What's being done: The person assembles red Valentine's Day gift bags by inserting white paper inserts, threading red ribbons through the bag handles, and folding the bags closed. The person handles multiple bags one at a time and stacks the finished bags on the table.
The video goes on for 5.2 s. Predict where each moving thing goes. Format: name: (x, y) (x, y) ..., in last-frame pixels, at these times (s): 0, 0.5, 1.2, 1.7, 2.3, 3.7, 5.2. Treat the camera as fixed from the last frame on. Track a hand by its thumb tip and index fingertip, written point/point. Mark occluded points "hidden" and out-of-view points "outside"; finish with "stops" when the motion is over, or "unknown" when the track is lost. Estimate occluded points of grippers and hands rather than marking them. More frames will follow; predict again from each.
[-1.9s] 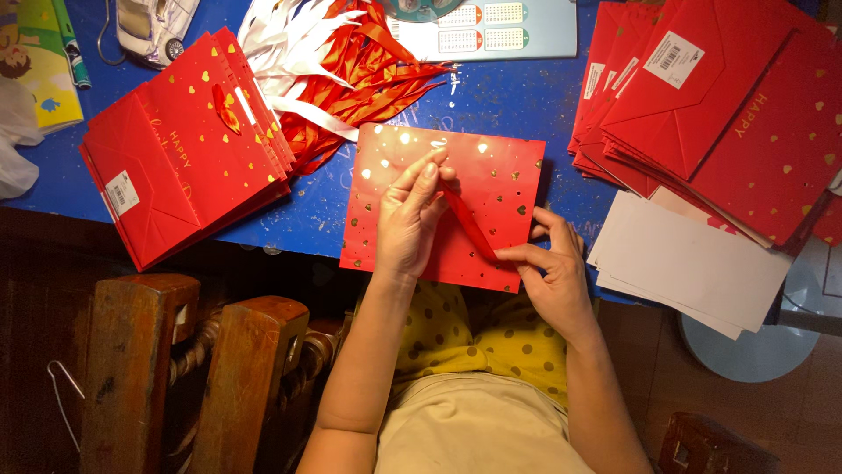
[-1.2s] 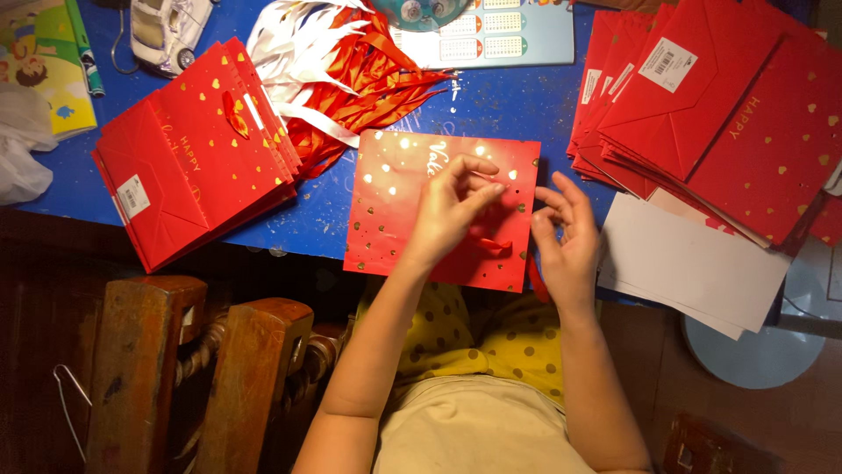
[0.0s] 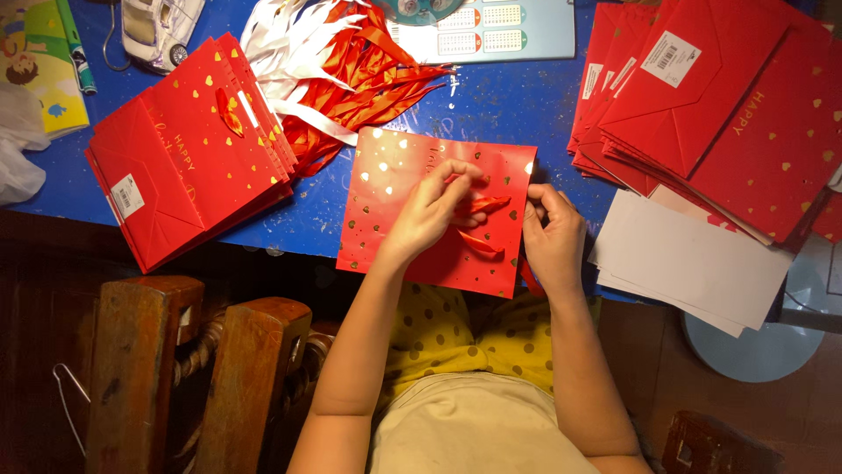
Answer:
red gift bag with gold hearts: (437, 213) (441, 214) (442, 214) (443, 212) (442, 211) (507, 213) (472, 203)
red ribbon: (474, 237) (475, 238) (470, 220) (514, 219) (514, 219) (483, 237) hidden
left hand: (464, 178)/(477, 179) (465, 210)/(465, 190) (460, 191)/(474, 175) (497, 213)/(500, 199) (514, 241)/(493, 207) (432, 244)/(451, 212) (301, 247)/(314, 234)
right hand: (521, 200)/(522, 193) (523, 200)/(525, 195) (531, 200)/(530, 196) (609, 203)/(607, 195) (601, 214)/(603, 205) (574, 307)/(565, 256) (462, 262)/(456, 241)

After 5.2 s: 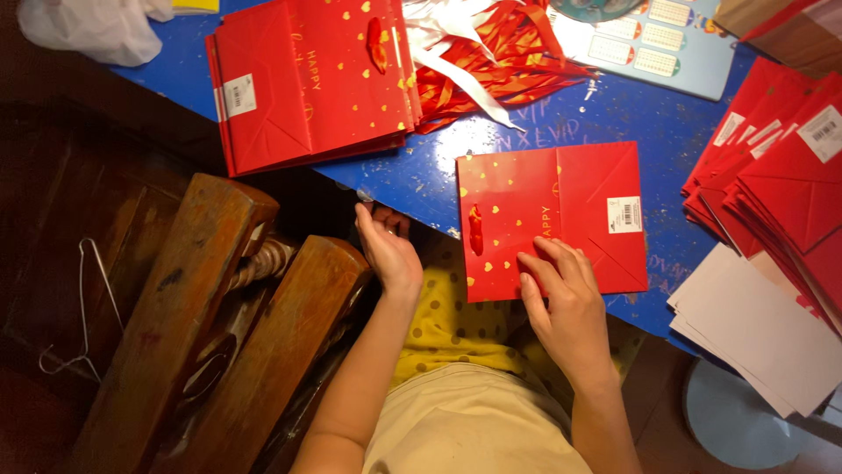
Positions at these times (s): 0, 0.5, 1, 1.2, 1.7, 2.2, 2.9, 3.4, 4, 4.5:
left hand: (358, 209)/(372, 200) (387, 192)/(387, 204) (547, 291)/(533, 284) (550, 292)/(537, 287) (545, 284)/(537, 256) (540, 287)/(556, 256) (536, 290)/(553, 257) (533, 290)/(550, 254) (532, 292)/(568, 251) (468, 271)/(443, 218)
right hand: (524, 275)/(524, 253) (521, 274)/(523, 253) (564, 293)/(566, 275) (570, 298)/(582, 281) (580, 266)/(582, 263) (572, 257)/(562, 246) (569, 255)/(561, 242) (579, 255)/(581, 224) (592, 256)/(594, 227) (563, 261)/(571, 231)

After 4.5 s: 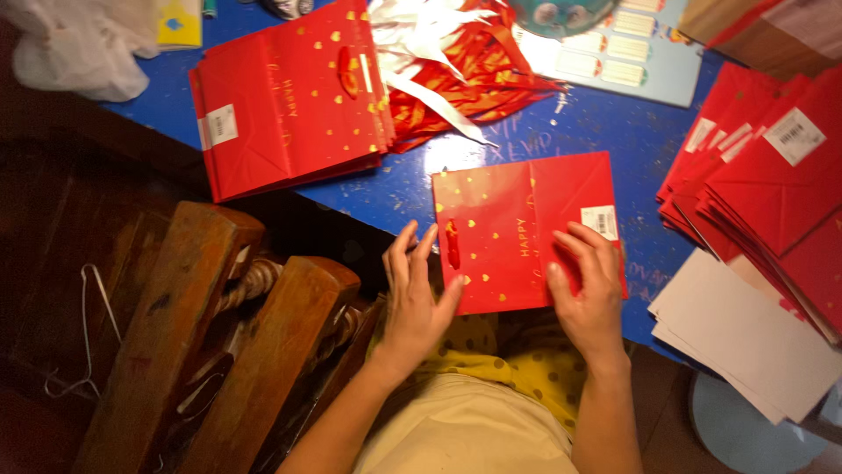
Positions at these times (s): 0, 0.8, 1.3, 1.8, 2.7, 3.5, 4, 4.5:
red gift bag with gold hearts: (529, 233) (633, 288) (401, 32) (278, 115) stops
red gift bag with gold hearts: (789, 191) (789, 191) (789, 191) (789, 191) (789, 191) (766, 205) (783, 202) (566, 207)
left hand: (459, 281)/(431, 229) (529, 335)/(555, 336) (497, 221)/(504, 202) (460, 205)/(458, 183) (644, 277)/(689, 247) (683, 264)/(713, 230) (698, 231)/(731, 222) (504, 252)/(542, 235)
right hand: (554, 267)/(560, 237) (700, 247)/(788, 175) (513, 110)/(489, 145) (403, 151)/(368, 145) (681, 292)/(706, 260) (721, 307)/(751, 288) (808, 361)/(825, 321) (621, 268)/(663, 222)

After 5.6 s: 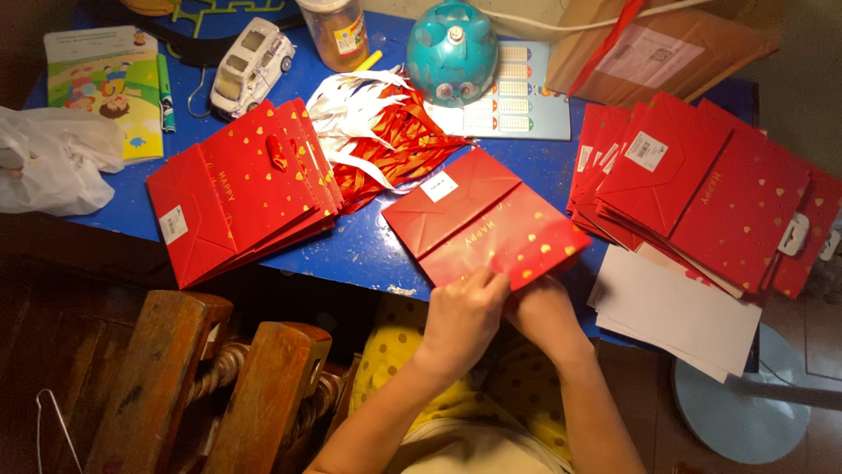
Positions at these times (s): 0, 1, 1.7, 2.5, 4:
white paper insert: (678, 309) (678, 309) (668, 329) (660, 332) (646, 312)
left hand: (493, 291)/(496, 291) (592, 340)/(603, 318) (577, 306)/(601, 277) (593, 339)/(591, 291) (574, 322)/(583, 273)
right hand: (505, 290)/(504, 283) (626, 323)/(646, 298) (593, 353)/(629, 313) (589, 359)/(625, 317) (682, 318)/(685, 307)

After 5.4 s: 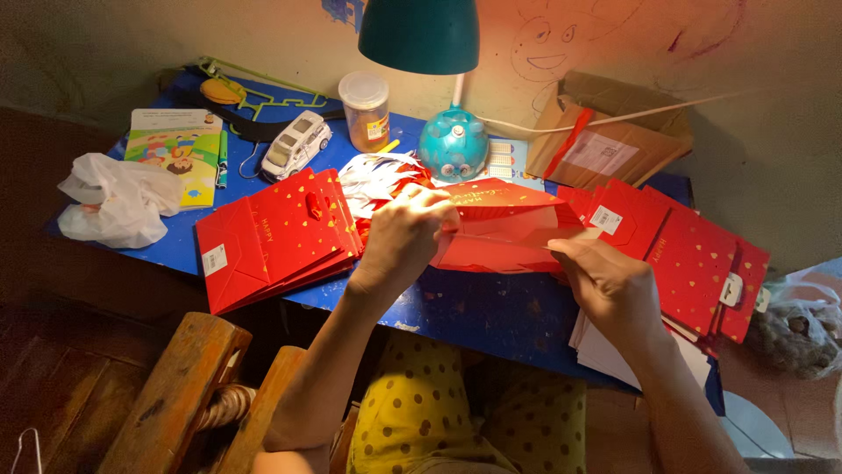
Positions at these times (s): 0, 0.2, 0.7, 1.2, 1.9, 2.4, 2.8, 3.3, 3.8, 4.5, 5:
red gift bag with gold hearts: (500, 230) (488, 214) (488, 217) (547, 270) (554, 280) (541, 303) (526, 275) (500, 261) (506, 314) (531, 324) (505, 319)
white paper insert: (513, 230) (531, 252) (524, 263) (531, 290) (539, 309) hidden hidden hidden hidden hidden hidden
left hand: (447, 227)/(451, 224) (448, 209)/(440, 204) (430, 241)/(464, 203) (458, 274)/(505, 231) (471, 283)/(509, 242) (479, 313)/(519, 276) (470, 263)/(486, 235) (469, 274)/(407, 204) (458, 317)/(454, 274) (447, 323)/(458, 316) (496, 375)/(479, 315)
right hand: (558, 259)/(553, 241) (561, 283)/(551, 263) (562, 283)/(536, 250) (534, 245)/(524, 239) (506, 294)/(495, 288) (490, 335)/(477, 321) (510, 323)/(498, 289) (558, 282)/(598, 204) (534, 345)/(545, 314) (587, 319)/(572, 302) (556, 311)/(579, 281)

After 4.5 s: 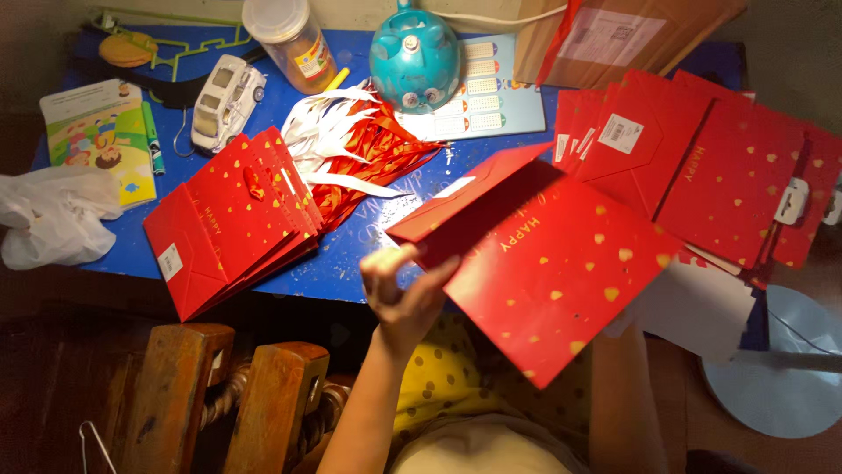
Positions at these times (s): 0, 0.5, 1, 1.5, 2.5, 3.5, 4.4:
red gift bag with gold hearts: (539, 257) (509, 252) (499, 253) (481, 248) (472, 260) (465, 262) (465, 262)
red ribbon: hidden hidden hidden hidden (446, 229) (625, 347) (527, 297)
left hand: (441, 270)/(450, 262) (507, 311)/(482, 250) (503, 262)/(468, 218) (429, 183)/(421, 165) (498, 258)/(491, 256) (556, 303)/(530, 270) (494, 281)/(496, 274)
right hand: (612, 235)/(593, 215) (573, 232)/(600, 190) (553, 242)/(582, 203) (480, 267)/(479, 238) (517, 246)/(516, 234) (763, 355)/(735, 346) (513, 291)/(517, 284)

